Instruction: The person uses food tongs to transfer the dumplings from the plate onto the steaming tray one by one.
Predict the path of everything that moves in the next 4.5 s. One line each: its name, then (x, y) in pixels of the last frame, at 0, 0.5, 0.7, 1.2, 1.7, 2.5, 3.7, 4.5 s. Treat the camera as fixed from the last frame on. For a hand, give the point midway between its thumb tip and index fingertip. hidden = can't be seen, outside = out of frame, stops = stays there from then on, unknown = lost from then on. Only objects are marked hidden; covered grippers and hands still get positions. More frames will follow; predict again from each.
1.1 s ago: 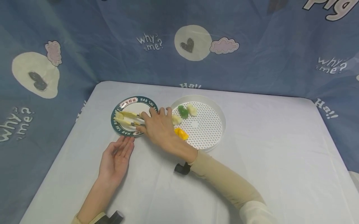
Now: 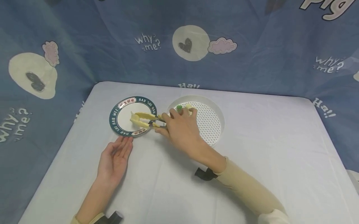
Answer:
yellow-tipped metal food tongs: (154, 121) (183, 118) (193, 116) (199, 115) (195, 114) (174, 122) (152, 134) hidden
pale cream dumpling: (135, 118) (163, 110) (172, 108) (179, 105) (175, 113) stops
right hand: (155, 125) (182, 121) (192, 120) (200, 118) (195, 118) (174, 125) (152, 139) unknown

